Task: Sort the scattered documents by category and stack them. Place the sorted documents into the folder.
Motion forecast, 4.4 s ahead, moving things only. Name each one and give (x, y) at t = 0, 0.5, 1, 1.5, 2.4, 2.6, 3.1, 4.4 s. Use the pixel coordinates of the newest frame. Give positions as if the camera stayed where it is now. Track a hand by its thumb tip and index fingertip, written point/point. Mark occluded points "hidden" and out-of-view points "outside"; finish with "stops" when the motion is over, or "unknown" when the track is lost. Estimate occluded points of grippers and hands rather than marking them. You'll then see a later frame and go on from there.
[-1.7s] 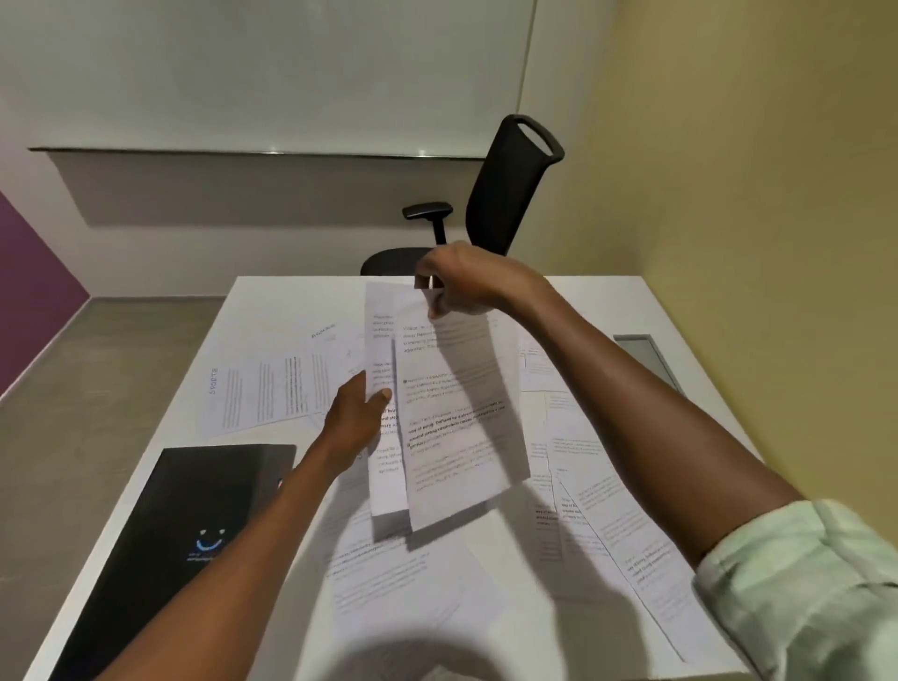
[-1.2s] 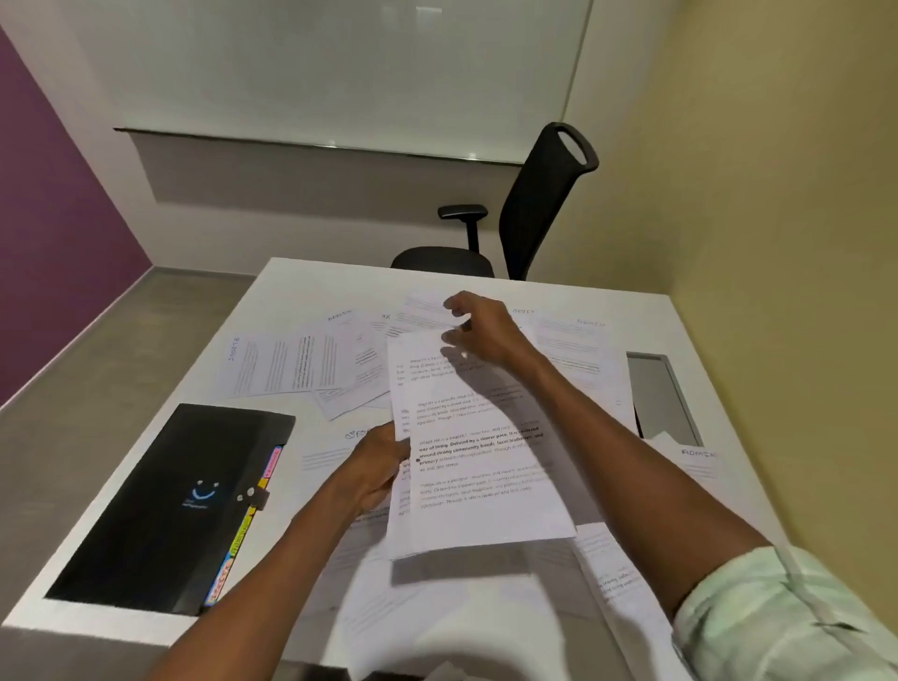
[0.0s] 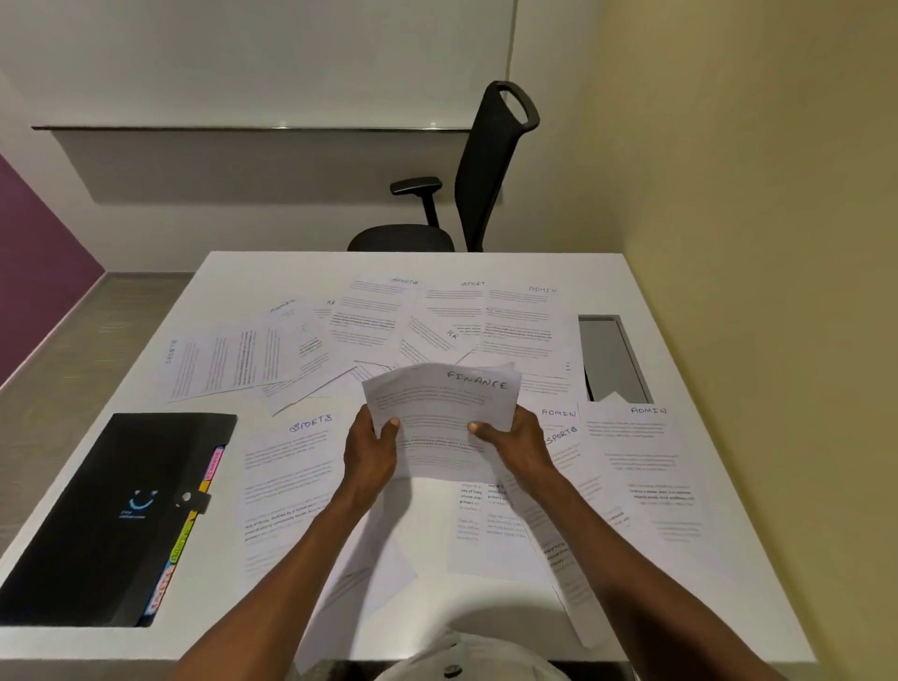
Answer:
stack of FINANCE sheets: (439, 421) (438, 426) (437, 417) (434, 430) (426, 423) (403, 425) (306, 433) (285, 457)
left hand: (393, 419)/(390, 404) (391, 434)/(393, 420) (390, 416)/(405, 407) (402, 441)/(390, 428) (387, 445)/(391, 431) (364, 447)/(367, 442) (169, 447)/(181, 440) (192, 505)/(152, 490)
right hand: (468, 427)/(478, 408) (465, 443)/(477, 425) (476, 411)/(480, 395) (469, 450)/(475, 433) (458, 440)/(464, 419) (427, 426)/(438, 402) (336, 436)/(355, 412) (304, 462)/(329, 441)

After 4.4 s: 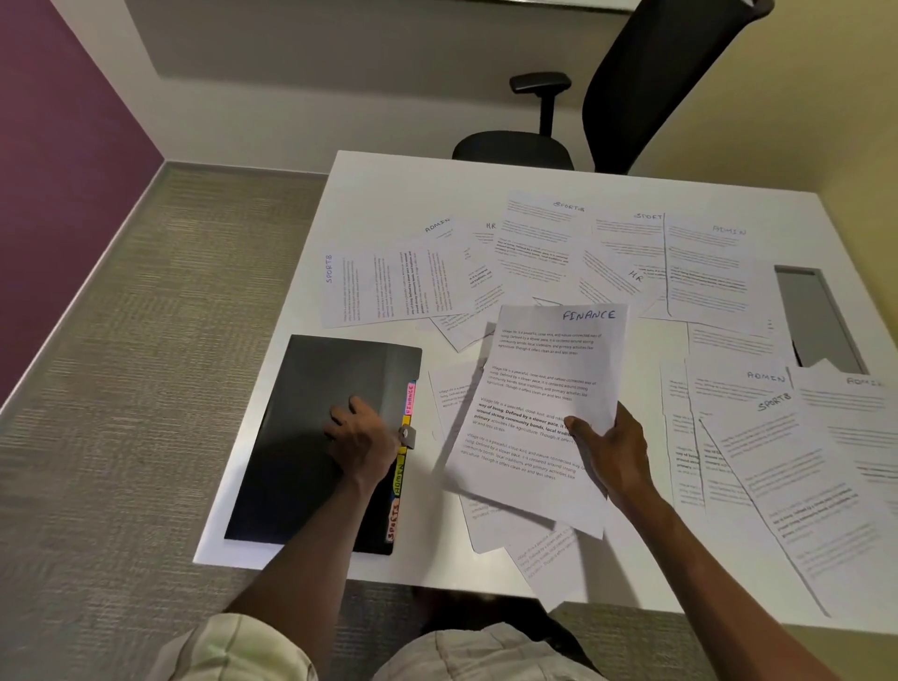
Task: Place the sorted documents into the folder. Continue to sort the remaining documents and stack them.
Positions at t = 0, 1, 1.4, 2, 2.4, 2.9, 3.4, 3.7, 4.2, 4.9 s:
stack of FINANCE sheets: (540, 410) (494, 331) (418, 368) (379, 387) (361, 385) (347, 414) (362, 430) hidden hidden hidden
black expanding folder: (326, 440) (351, 434) (353, 436) (347, 421) (350, 421) (354, 423) (346, 429) (317, 435) stops
left hand: (403, 441)/(361, 421) (365, 386)/(353, 401) (358, 376)/(349, 388) (337, 364)/(338, 361) (333, 366)/(336, 364) (328, 367)/(334, 362) (354, 382)/(349, 386) (372, 410)/(369, 420) (395, 420)/(372, 434) (406, 431)/(370, 417)
right hand: (573, 419)/(590, 397) (529, 344)/(543, 334) (452, 360)/(459, 349) (406, 368)/(414, 353) (386, 363)/(395, 336) (359, 392)/(364, 380) (388, 391)/(392, 393) (492, 409)/(486, 415) (555, 449)/(547, 455) (568, 452)/(560, 460)

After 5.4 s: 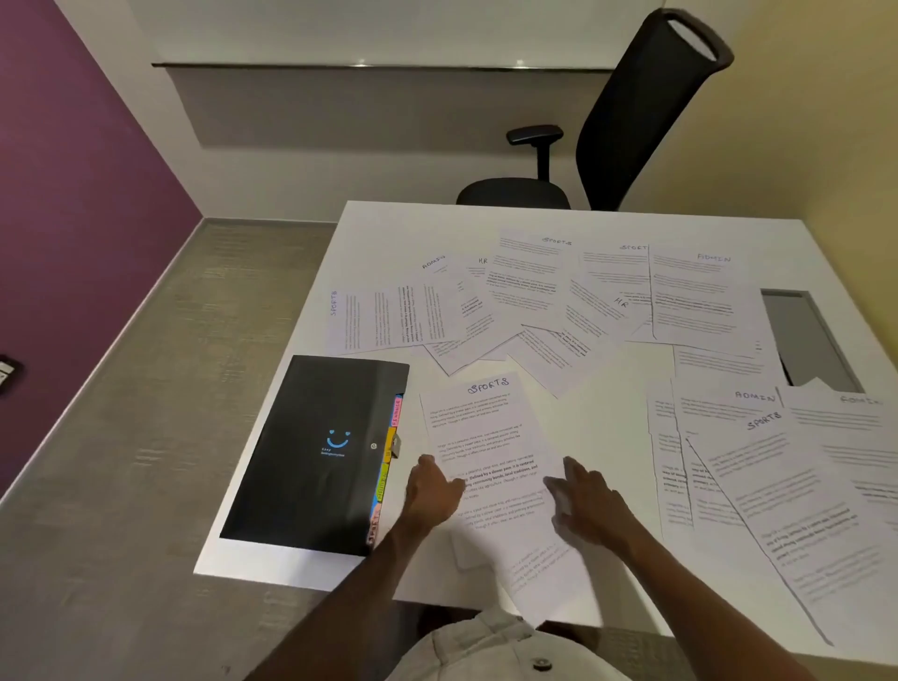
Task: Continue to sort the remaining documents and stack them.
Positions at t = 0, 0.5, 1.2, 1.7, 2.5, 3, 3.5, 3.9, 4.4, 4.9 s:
SPORTS sheet: (490, 463) (546, 470) (515, 462) (499, 435) stops
HR sheet stack: (540, 569) (589, 554) (663, 483) (704, 452) (683, 418) (719, 405) (725, 399) (743, 416) (754, 410) (765, 409)
SPORTS sheet: (793, 520) (793, 520) (793, 520) (793, 520) (800, 515) (808, 502) (754, 532) stops
ADMIN sheet: (853, 463) (853, 463) (853, 463) (853, 463) (853, 463) (853, 463) (853, 463) (872, 479) outside (827, 458)
left hand: (459, 482)/(436, 467) (510, 499)/(499, 492) (484, 509)/(459, 502) (609, 430)/(599, 461) (623, 418)/(618, 414) (661, 405)/(649, 393) (655, 403)/(658, 394) (678, 412)/(668, 399) (692, 406)/(675, 393) (695, 402)/(689, 390)
right hand: (558, 515)/(553, 486) (595, 522)/(623, 484) (691, 496)/(702, 496) (733, 471)/(729, 466) (841, 531)/outside (841, 515)/(855, 507) (805, 502)/(815, 500) (860, 541)/(870, 530) outside (832, 502)/(812, 485)

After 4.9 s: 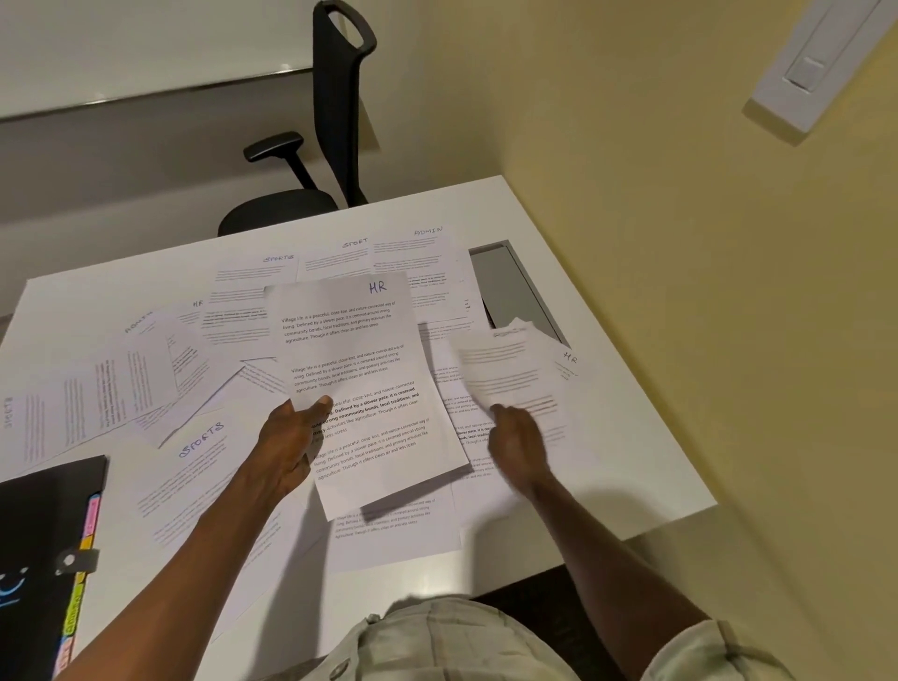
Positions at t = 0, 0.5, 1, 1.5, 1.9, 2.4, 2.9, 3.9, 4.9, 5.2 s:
HR sheet stack: (365, 393) (367, 390) (372, 365) (378, 370) (371, 357) (347, 333) (383, 387) (253, 375) (208, 404) (191, 408)
ADMIN sheet: (512, 393) (501, 413) stops
HR sheet: (558, 362) (558, 362) (537, 347) (544, 352) (542, 323) (440, 257) (376, 380) hidden hidden hidden
left hand: (332, 401)/(335, 389) (336, 401)/(338, 390) (342, 375)/(343, 366) (347, 377)/(347, 369) (339, 368)/(339, 355) (306, 341)/(312, 328) (336, 385)/(355, 363) (218, 395)/(201, 380) (170, 415)/(183, 404) (159, 413)/(170, 394)
right hand: (509, 435)/(496, 424) (550, 386)/(572, 381) (548, 394)/(587, 365) (575, 366)/(589, 369) (588, 280)/(594, 283) (544, 164)/(538, 169) (432, 246)/(446, 246) (306, 366)/(309, 345) (263, 421)/(272, 413) (241, 407)/(260, 398)

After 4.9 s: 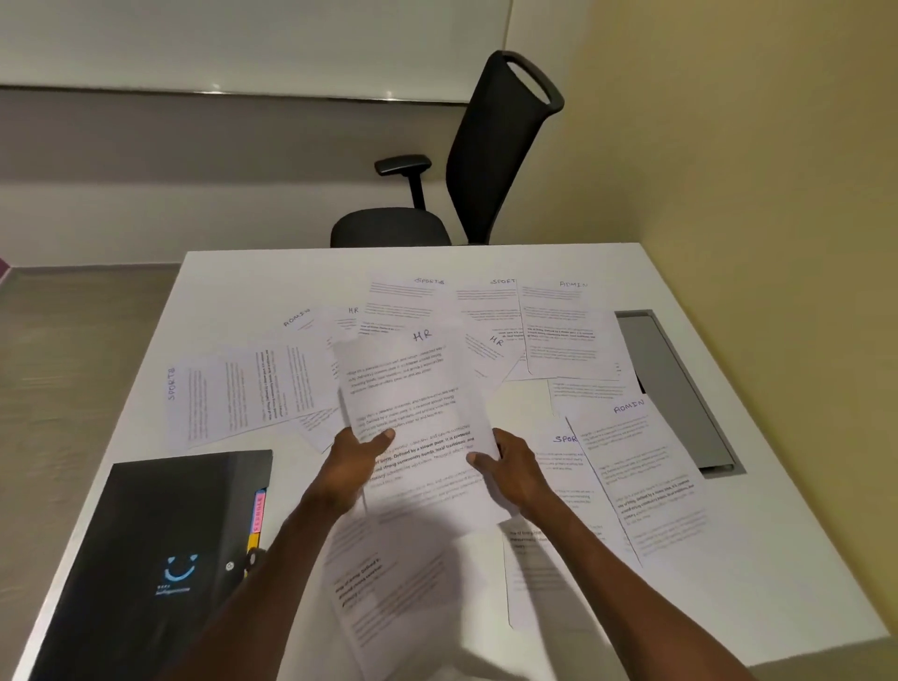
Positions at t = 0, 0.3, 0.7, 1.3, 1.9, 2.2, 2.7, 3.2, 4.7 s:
HR sheet stack: (418, 428) (402, 430) (390, 405) (379, 392) (378, 398) (372, 387) (448, 415) (463, 363) (386, 436)
HR sheet: (484, 354) (484, 354) (484, 354) (470, 359) (481, 381) (518, 347) (458, 408) hidden hidden
left hand: (390, 434)/(390, 423) (377, 430)/(381, 411) (366, 408)/(367, 401) (355, 394)/(352, 379) (356, 401)/(353, 388) (356, 386)/(350, 367) (415, 404)/(422, 403) (427, 363)/(419, 347) (349, 431)/(355, 424)
right hand: (471, 458)/(473, 450) (446, 438)/(466, 433) (471, 390)/(482, 407) (466, 383)/(496, 396) (519, 385)/(520, 380) (558, 334)/(559, 340) (498, 384)/(514, 387) (516, 371)/(520, 367) (406, 426)/(416, 425)

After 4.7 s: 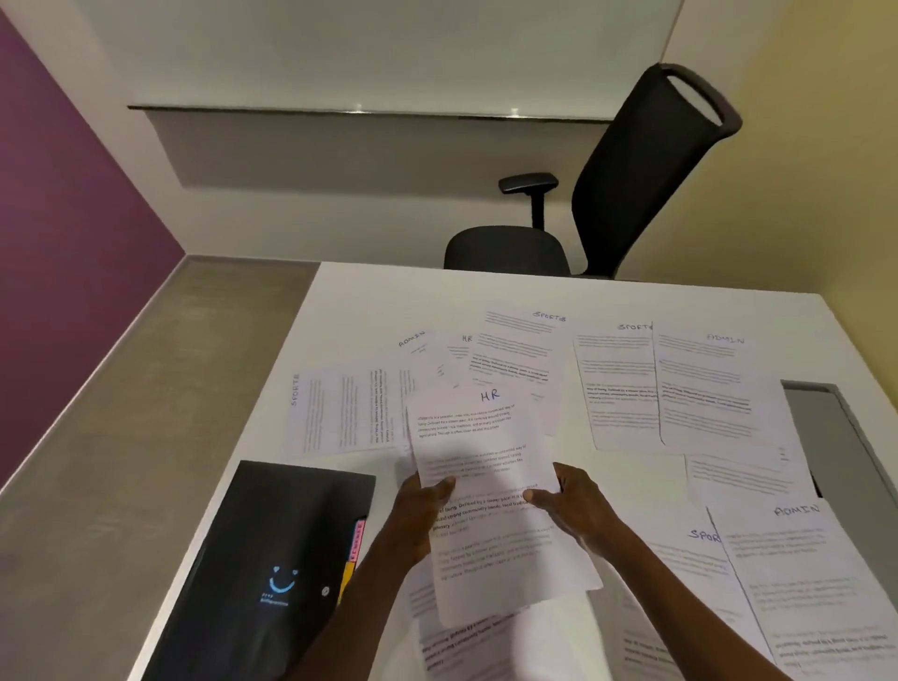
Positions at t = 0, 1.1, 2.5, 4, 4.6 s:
HR sheet stack: (494, 498) (437, 463) (427, 433) (414, 411) (514, 461)
SPORTS sheet: (516, 358) (555, 407) (568, 444) stops
HR sheet: (459, 362) (459, 362) (487, 386) (557, 320) (535, 456)
left hand: (456, 485)/(461, 476) (401, 452)/(402, 439) (396, 423)/(396, 415) (384, 398)/(385, 389) (483, 458)/(490, 448)
right hand: (517, 491)/(528, 492) (574, 488)/(580, 481) (490, 371)/(509, 335) (581, 239)/(589, 252) (567, 357)/(583, 348)

